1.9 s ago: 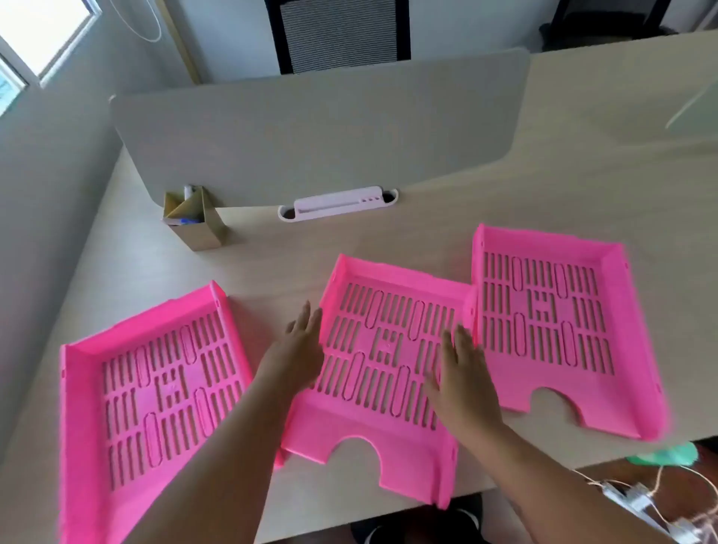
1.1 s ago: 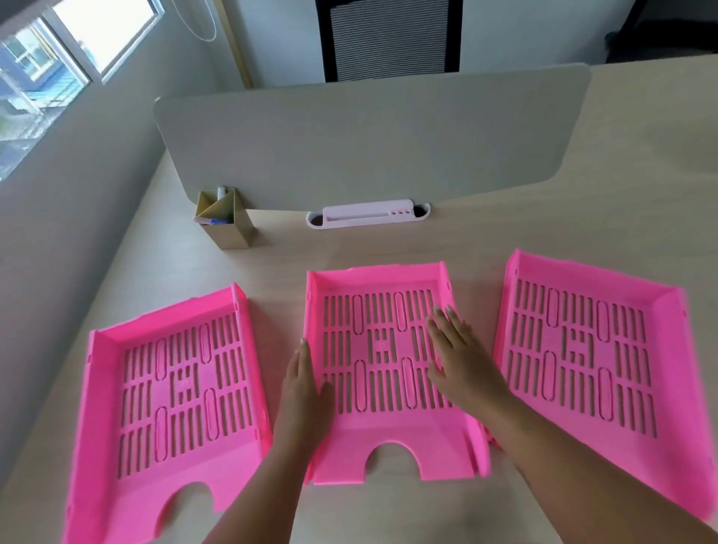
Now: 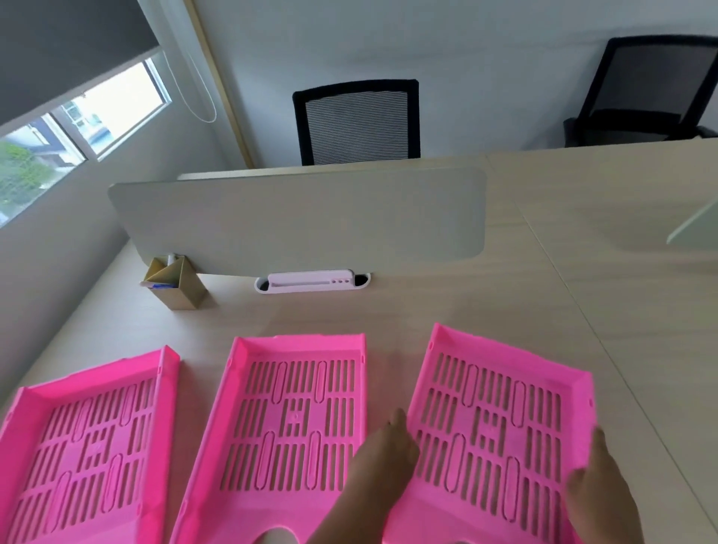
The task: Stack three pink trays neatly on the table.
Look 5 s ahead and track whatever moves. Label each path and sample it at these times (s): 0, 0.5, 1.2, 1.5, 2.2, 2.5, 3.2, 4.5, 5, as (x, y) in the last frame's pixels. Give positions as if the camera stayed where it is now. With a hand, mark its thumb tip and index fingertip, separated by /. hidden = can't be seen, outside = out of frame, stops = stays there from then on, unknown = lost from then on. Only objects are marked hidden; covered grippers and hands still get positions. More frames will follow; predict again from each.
pink plastic paper tray: (488, 443) (385, 401) (279, 424) (279, 419) (282, 413) (284, 407) (291, 414) stops
pink plastic paper tray: (92, 460) (92, 460) (92, 460) (92, 460) (92, 460) (92, 460) (92, 460) (238, 364) (291, 384)
left hand: (405, 430)/(401, 415) (298, 395)/(294, 401) (191, 427)/(187, 436) (194, 422)/(188, 434) (191, 432)/(214, 449) (198, 436)/(214, 444) (111, 436)/(114, 424) (103, 424)/(108, 428) (160, 428)/(167, 440)
right hand: (581, 468)/(598, 430) (476, 388)/(492, 346) (359, 397)/(372, 359) (357, 395)/(373, 358) (350, 394)/(353, 399) (343, 401)/(347, 409) (240, 412)/(259, 373) (293, 405)/(276, 420) (352, 432)/(348, 412)

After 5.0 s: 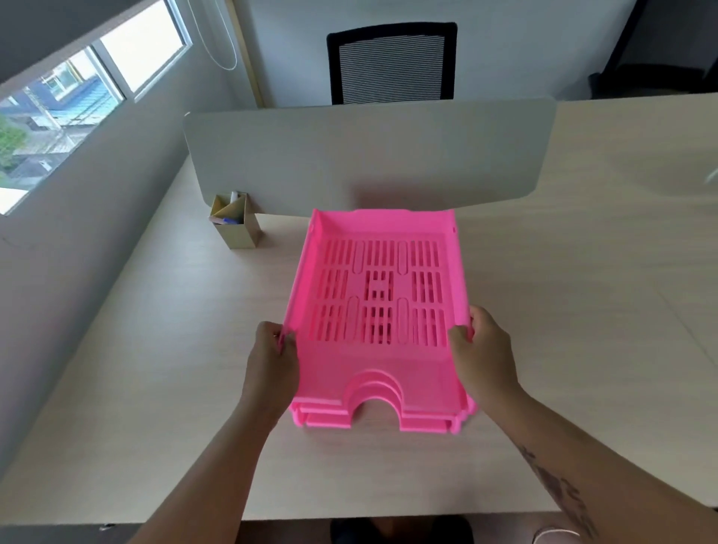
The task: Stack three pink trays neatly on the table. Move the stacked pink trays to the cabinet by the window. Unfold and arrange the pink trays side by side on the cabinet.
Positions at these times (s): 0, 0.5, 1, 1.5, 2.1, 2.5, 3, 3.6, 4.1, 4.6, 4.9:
pink plastic paper tray: (379, 348) (379, 348) (380, 344) (380, 336) (306, 315) outside hidden hidden hidden hidden hidden
pink plastic paper tray: (379, 328) (379, 328) (381, 323) (379, 315) (291, 285) outside hidden hidden hidden hidden hidden
pink plastic paper tray: (379, 301) (382, 300) (380, 298) (378, 287) (274, 246) outside hidden hidden hidden hidden hidden
left hand: (287, 326)/(291, 337) (297, 329)/(300, 334) (304, 363)/(313, 356) (309, 357)/(319, 357) (195, 354)/(225, 351) unknown
right hand: (460, 326)/(450, 313) (467, 318)/(457, 308) (459, 363)/(454, 350) (444, 350)/(436, 350) (382, 272)/(362, 267) outside unknown

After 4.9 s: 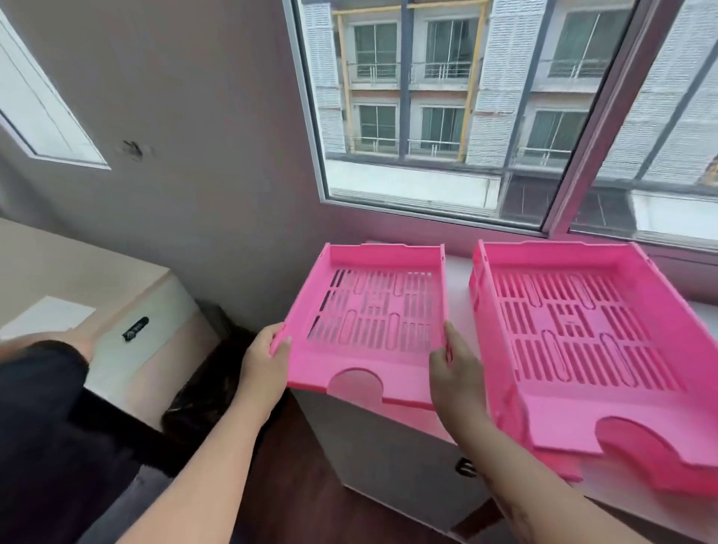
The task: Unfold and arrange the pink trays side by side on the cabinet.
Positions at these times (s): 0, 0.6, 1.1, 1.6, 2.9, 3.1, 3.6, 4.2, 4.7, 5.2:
pink plastic paper tray: (555, 393) (555, 393) (555, 393) (555, 393) (545, 356) (544, 343) (541, 328) (545, 330) (542, 332) (539, 332)
pink plastic paper tray: (578, 342) (578, 342) (574, 343) (687, 342) outside outside outside outside outside outside
pink plastic paper tray: (370, 316) (378, 316) (378, 316) (378, 316) (378, 316) (378, 316) (378, 316) (378, 316) (398, 299) (398, 294)
left hand: (286, 342)/(293, 331) (364, 288)/(355, 273) (503, 336)/(493, 334) (590, 312)/(593, 317) outside/(669, 375) (708, 425)/(660, 358) (699, 399)/(646, 343) (514, 361)/(476, 320) (488, 357)/(460, 314) (475, 341)/(459, 306)
right hand: (441, 352)/(439, 321) (480, 301)/(483, 278) (716, 365)/(691, 349) outside outside outside outside (640, 381)/(670, 349) (643, 393)/(670, 356) (641, 396)/(669, 352)

